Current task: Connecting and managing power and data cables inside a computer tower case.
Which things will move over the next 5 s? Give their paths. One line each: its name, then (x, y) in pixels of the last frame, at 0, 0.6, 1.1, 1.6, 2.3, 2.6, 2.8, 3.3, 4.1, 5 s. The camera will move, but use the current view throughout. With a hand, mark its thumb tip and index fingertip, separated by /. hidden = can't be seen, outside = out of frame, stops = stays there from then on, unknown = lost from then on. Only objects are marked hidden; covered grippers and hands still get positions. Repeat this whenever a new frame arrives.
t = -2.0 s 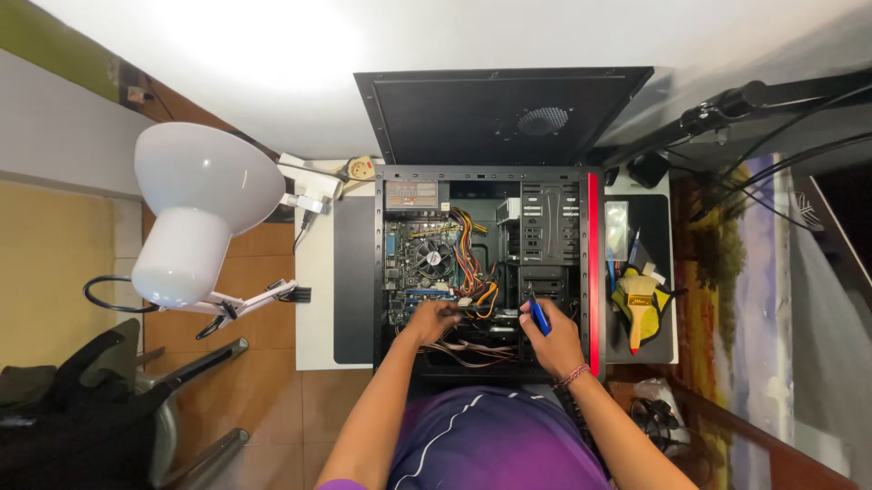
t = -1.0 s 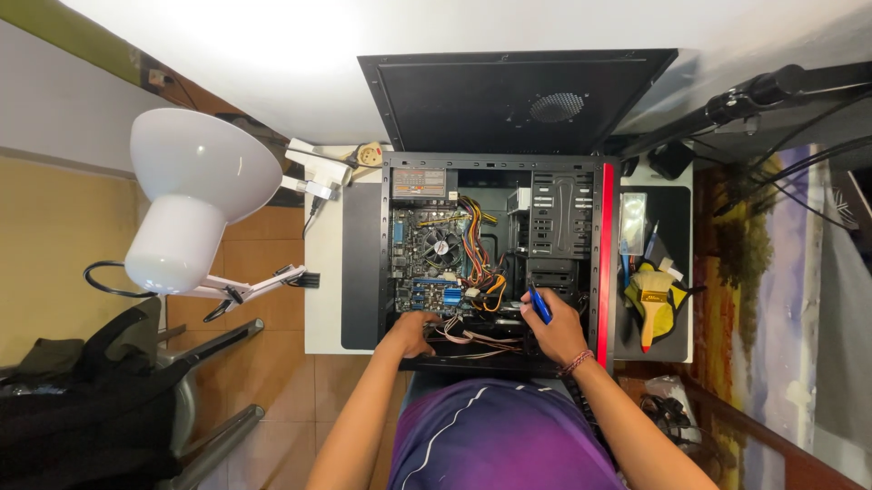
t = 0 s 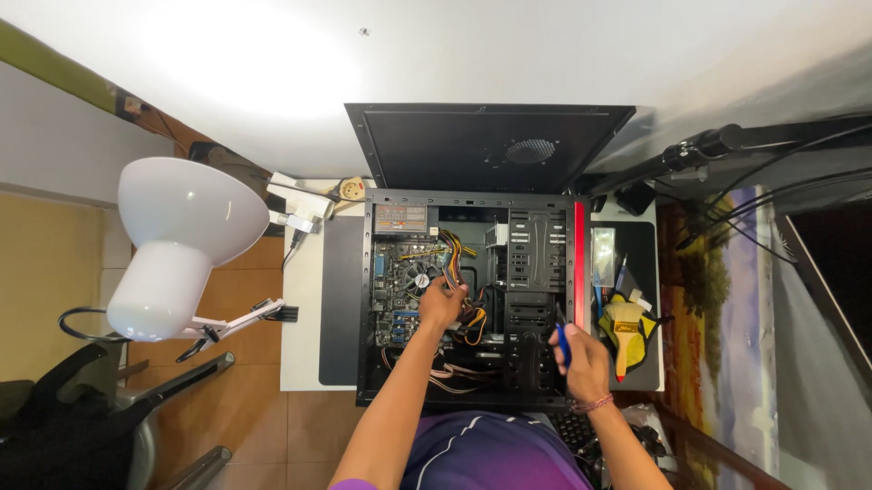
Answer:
blue-handled screwdriver: (563, 340) (604, 307) (593, 334) (596, 338) (594, 352) (592, 359) stops
multicolored power cable bundle: (456, 283) (459, 291) (471, 287) (474, 291) (466, 295) (464, 294) (461, 290) (455, 293) (454, 271) (461, 261)
left hand: (465, 289)/(447, 280) (453, 296)/(445, 288) (453, 312)/(449, 302) (449, 318)/(445, 306) (437, 314)/(435, 317) (452, 337)/(446, 307) (449, 335)/(447, 319) (450, 359)/(448, 330) (487, 283)/(491, 278) (495, 278)/(489, 270)
right hand: (572, 329)/(553, 345) (600, 304)/(606, 306) (595, 339)/(607, 332) (590, 349)/(605, 340) (613, 299)/(618, 295) (545, 319)/(551, 313) (482, 339)/(485, 324) (469, 345)/(466, 312) (556, 302)/(569, 288) (557, 303)/(575, 287)

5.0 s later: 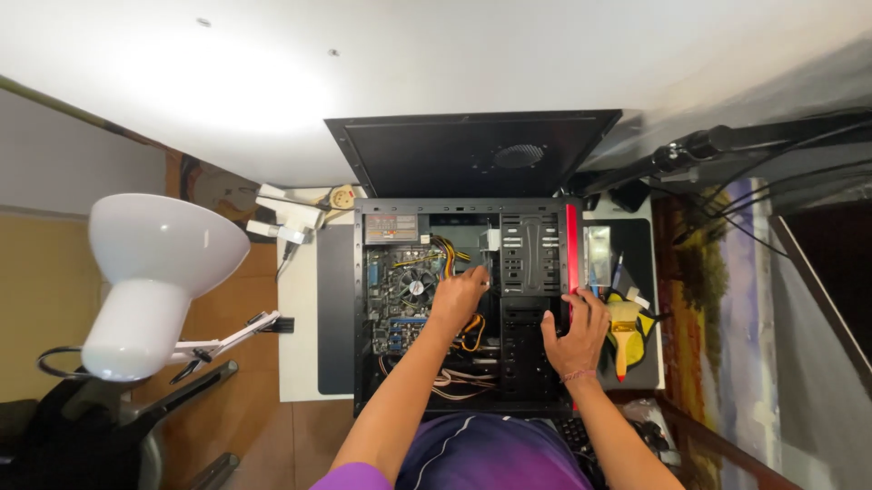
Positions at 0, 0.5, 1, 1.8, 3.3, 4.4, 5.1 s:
right hand: (548, 314)/(565, 297) (548, 314)/(565, 297) (549, 315)/(566, 298) (536, 314)/(548, 294) (489, 293)/(487, 280) (497, 317)/(496, 304) (561, 328)/(582, 298)

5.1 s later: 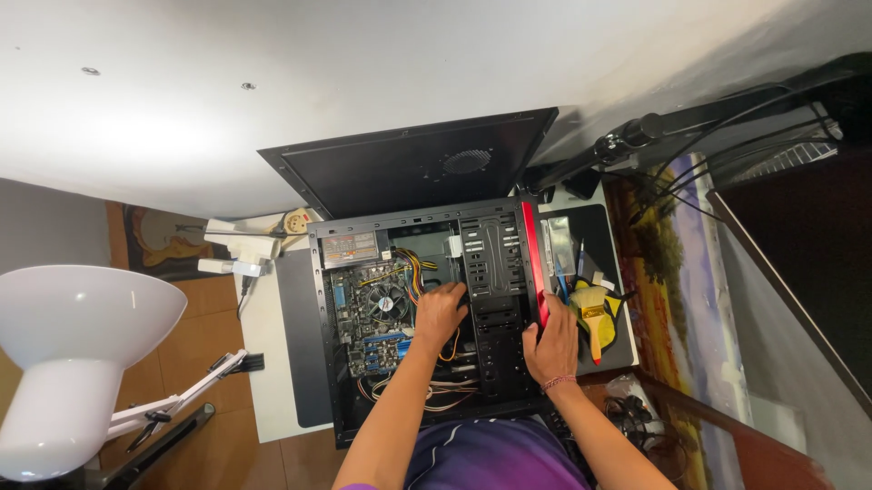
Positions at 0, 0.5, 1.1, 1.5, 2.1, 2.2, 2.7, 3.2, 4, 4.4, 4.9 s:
multicolored power cable bundle: (416, 280) (414, 282) (416, 281) (415, 281) (414, 278) (414, 280) (413, 284) (412, 284) (409, 284) (411, 282) (420, 301)
left hand: (464, 307)/(459, 293) (457, 306)/(461, 291) (458, 304)/(462, 291) (460, 301)/(462, 294) (461, 305)/(462, 287) (460, 306)/(461, 287) (459, 310)/(458, 290) (456, 318)/(457, 290) (453, 317)/(439, 295) (448, 301)/(446, 292) (428, 330)/(422, 316)

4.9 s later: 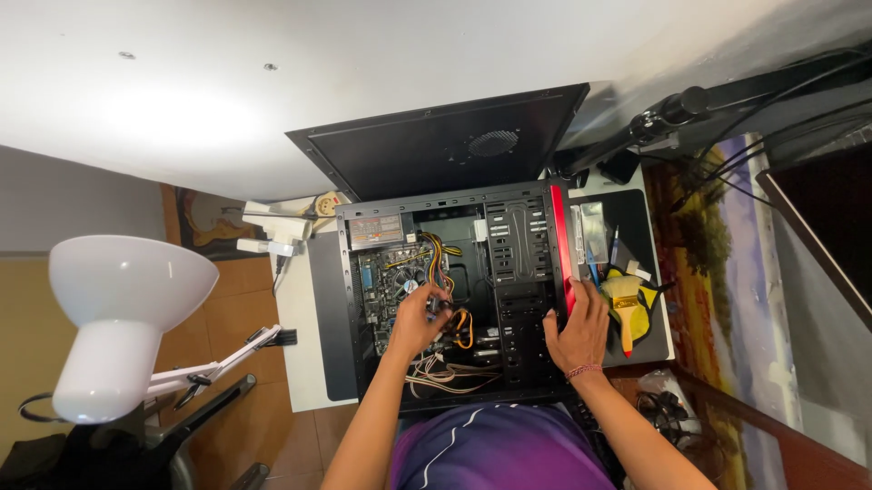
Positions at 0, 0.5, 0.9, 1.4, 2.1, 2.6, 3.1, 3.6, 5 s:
multicolored power cable bundle: (441, 282) (444, 301) (436, 301) (444, 307) (447, 297) (446, 291) (445, 290) (444, 292) (451, 295)
left hand: (448, 311)/(442, 297) (453, 345)/(436, 325) (445, 334)/(431, 328) (456, 363)/(460, 360) (458, 345)/(460, 343) (459, 343)/(459, 341) (458, 342)/(459, 340) (458, 345)/(459, 339) (480, 349)/(473, 340)
right hand: (552, 312)/(576, 278) (469, 350)/(469, 343) (484, 331)/(461, 311) (492, 355)/(492, 344) (493, 356)/(490, 344) (492, 352)/(489, 340) (488, 352)/(484, 335) (485, 353)/(483, 336) (560, 355)/(555, 336)

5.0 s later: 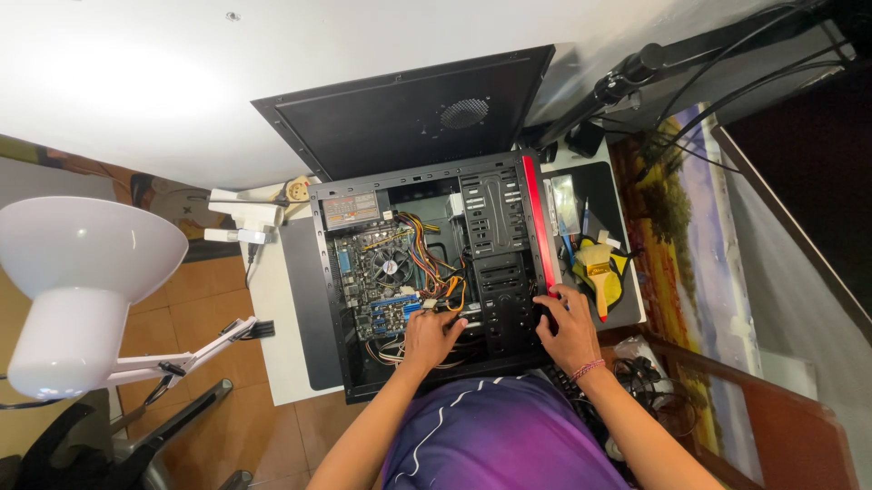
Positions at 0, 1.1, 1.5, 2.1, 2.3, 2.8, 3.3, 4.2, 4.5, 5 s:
left hand: (465, 321)/(458, 314) (435, 336)/(442, 318) (437, 339)/(439, 318) (436, 341)/(433, 329) (458, 340)/(453, 321) (459, 338)/(455, 312) (443, 330)/(452, 309) (440, 322)/(444, 317) stops
right hand: (544, 319)/(537, 300) (543, 333)/(538, 327) (541, 335)/(537, 328) (537, 333)/(532, 322) (534, 334)/(529, 323) (535, 333)/(528, 323) (534, 332)/(528, 323) (537, 331)/(530, 319) (527, 327)/(523, 312) (481, 331)/(477, 307)

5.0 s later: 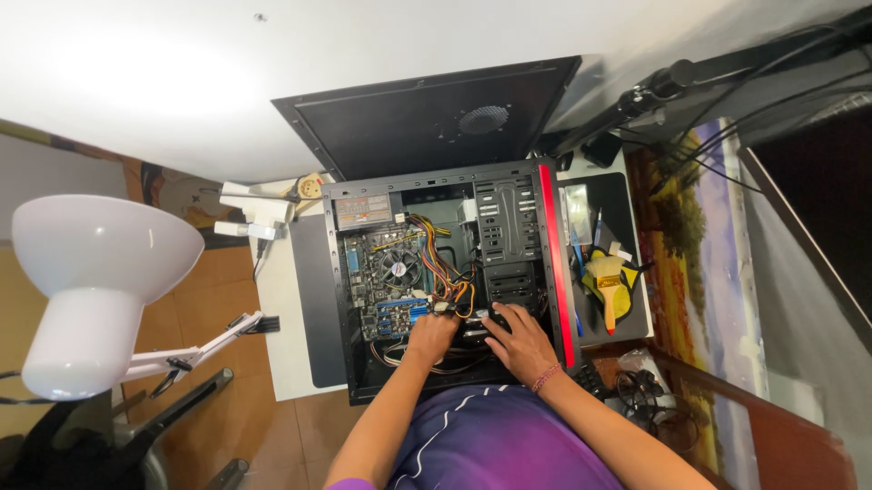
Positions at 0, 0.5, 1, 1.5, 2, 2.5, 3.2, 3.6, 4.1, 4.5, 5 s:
left hand: (447, 327)/(452, 322) (446, 331)/(453, 321) (447, 325)/(462, 311) (450, 326)/(460, 315) (441, 328)/(456, 316) (440, 333)/(430, 334) (451, 342)/(447, 347) (449, 339)/(450, 342) (447, 342)/(448, 342) (436, 354)/(440, 337) (444, 337)/(444, 340)
right hand: (488, 344)/(486, 320) (481, 343)/(469, 322) stops

